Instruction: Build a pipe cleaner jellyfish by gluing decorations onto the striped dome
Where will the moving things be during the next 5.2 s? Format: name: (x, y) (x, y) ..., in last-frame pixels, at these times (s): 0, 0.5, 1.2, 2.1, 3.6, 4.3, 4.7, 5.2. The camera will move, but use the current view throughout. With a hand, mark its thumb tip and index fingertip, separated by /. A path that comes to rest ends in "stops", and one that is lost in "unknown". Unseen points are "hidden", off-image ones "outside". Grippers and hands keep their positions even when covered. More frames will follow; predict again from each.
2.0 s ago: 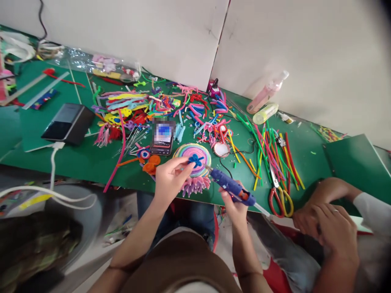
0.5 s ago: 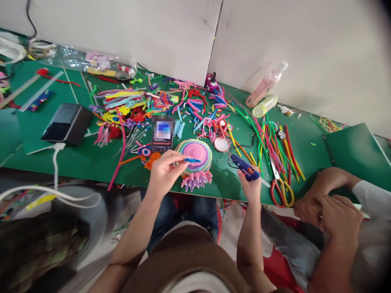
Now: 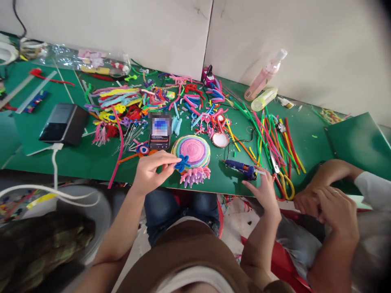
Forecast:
blue pipe cleaner flower: (183, 164) (197, 163) (197, 166) (195, 165) stops
left hand: (174, 165)/(181, 161) (196, 165)/(197, 166) (196, 164)/(197, 167) (189, 161)/(190, 158) (138, 149)/(137, 145) (147, 153)/(145, 146) (145, 151)/(144, 145) (179, 164)/(183, 150)
right hand: (244, 181)/(254, 168) (255, 182)/(263, 177) (242, 178)/(246, 173) (237, 176)/(241, 171) (223, 173)/(225, 168) (221, 173)/(221, 168) (217, 170)/(217, 162) (204, 164)/(209, 145)

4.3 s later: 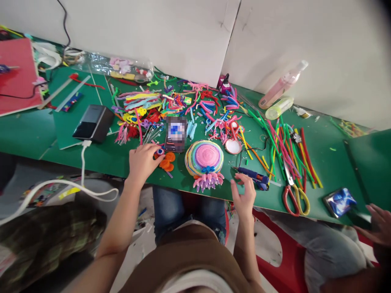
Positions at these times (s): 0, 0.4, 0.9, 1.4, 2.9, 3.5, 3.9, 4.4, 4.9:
blue pipe cleaner flower: (208, 169) (208, 169) (208, 169) (208, 169) (205, 159) stops
left hand: (163, 154)/(161, 148) (161, 153)/(161, 146) (193, 168)/(199, 155) (194, 162)/(194, 147) (197, 171)/(199, 154) stops
right hand: (234, 181)/(234, 175) (229, 177)/(230, 169) (217, 169)/(223, 151) (223, 165)/(221, 156) (210, 157)/(210, 159) (211, 163)/(210, 164) (210, 162)/(210, 162) (204, 169)/(203, 158) (211, 164)/(204, 160)

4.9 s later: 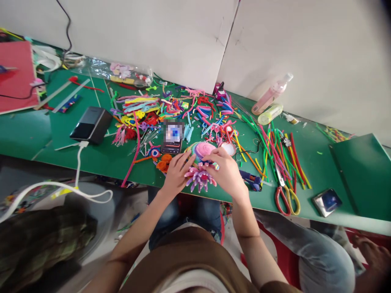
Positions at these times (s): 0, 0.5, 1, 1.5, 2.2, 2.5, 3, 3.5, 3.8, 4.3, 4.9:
blue pipe cleaner flower: (199, 160) (199, 162) (206, 170) stops
left hand: (193, 174)/(196, 156) (194, 175)/(195, 158) (184, 175)/(193, 165) (194, 190)/(194, 193) (167, 184)/(174, 194) (172, 171)/(169, 173) (185, 171)/(188, 168) (159, 159)/(164, 162) (142, 147)/(145, 141) (141, 156)/(146, 151) (141, 161)/(146, 155)
right hand: (206, 164)/(200, 161) (208, 167)/(201, 163) (211, 194)/(214, 188) (200, 212)/(202, 199) (208, 201)/(210, 197) (229, 181)/(230, 177) (218, 174)/(222, 165) (242, 193)/(242, 196) (251, 186)/(260, 179) (246, 182)/(250, 181) (251, 180)/(250, 179)

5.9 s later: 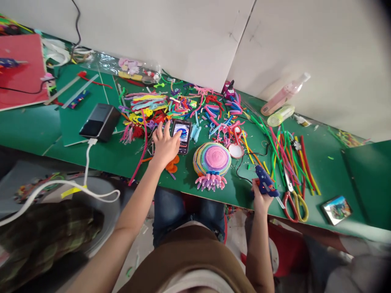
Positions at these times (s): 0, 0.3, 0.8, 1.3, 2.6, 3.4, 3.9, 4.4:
blue hot glue gun: (265, 181) (265, 182) (264, 180) (260, 179) (258, 176) (255, 196) (237, 197) (229, 200)
orange pipe cleaner flower with stem: (147, 160) (147, 160) (147, 160) (147, 160) (154, 140) (170, 175) (183, 175) (190, 174)
left hand: (178, 140)/(182, 133) (177, 141)/(181, 134) (138, 149)/(140, 138) (145, 151)/(143, 146) (156, 149)/(158, 151) (183, 172)/(178, 168) (189, 171)/(185, 174) (187, 171)/(187, 173)
right hand: (253, 180)/(254, 182) (253, 180)/(253, 182) (253, 179)/(254, 181) (250, 178)/(252, 180) (248, 176)/(250, 178) (239, 193)/(242, 196) (223, 194)/(225, 195) (217, 197)/(218, 198)

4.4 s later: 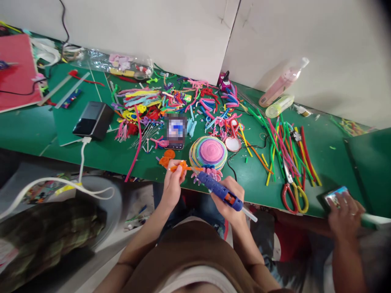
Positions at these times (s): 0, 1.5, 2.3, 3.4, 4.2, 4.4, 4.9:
blue hot glue gun: (221, 191) (227, 192) (249, 172) stops
orange pipe cleaner flower with stem: (181, 167) (194, 168) (190, 171) (195, 159) (207, 168) (198, 172) (197, 173)
red and yellow handled scissors: (291, 184) (291, 184) (291, 184) (290, 185) (262, 189) (251, 190) (246, 181)
left hand: (180, 165)/(182, 168) (189, 172)/(190, 169) (182, 172)/(186, 170) (187, 156)/(185, 153) (197, 167)/(191, 168) (188, 172)/(182, 174) (186, 176)/(183, 177)
right hand: (212, 190)/(213, 191) (220, 191)/(221, 194) (245, 182)/(251, 166) (289, 195)/(298, 193) (249, 202)/(263, 180) (237, 195)/(252, 175) (231, 188)/(249, 165)

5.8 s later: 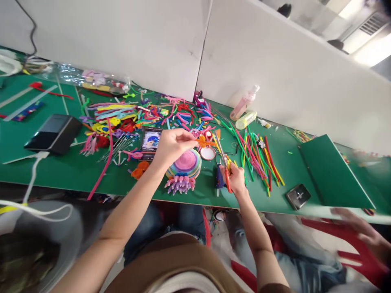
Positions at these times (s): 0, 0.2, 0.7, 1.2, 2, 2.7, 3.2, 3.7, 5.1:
orange pipe cleaner flower with stem: (203, 142) (204, 142) (183, 163) (181, 164) (183, 168) (185, 171) stops
red and yellow handled scissors: (225, 164) (235, 167) (251, 188) stops
left hand: (198, 144)/(195, 141) (200, 142)/(196, 140) (179, 160)/(183, 161) (174, 161)/(176, 163) (178, 168)/(176, 174) (181, 167)/(186, 168) unknown
right hand: (220, 167)/(226, 174) (229, 170)/(234, 174) (249, 195)/(254, 197) (177, 184)/(182, 172) (184, 183)/(179, 180) (184, 182)/(179, 179) (184, 182)/(178, 180) (184, 181)/(180, 180) (184, 177)/(185, 178)

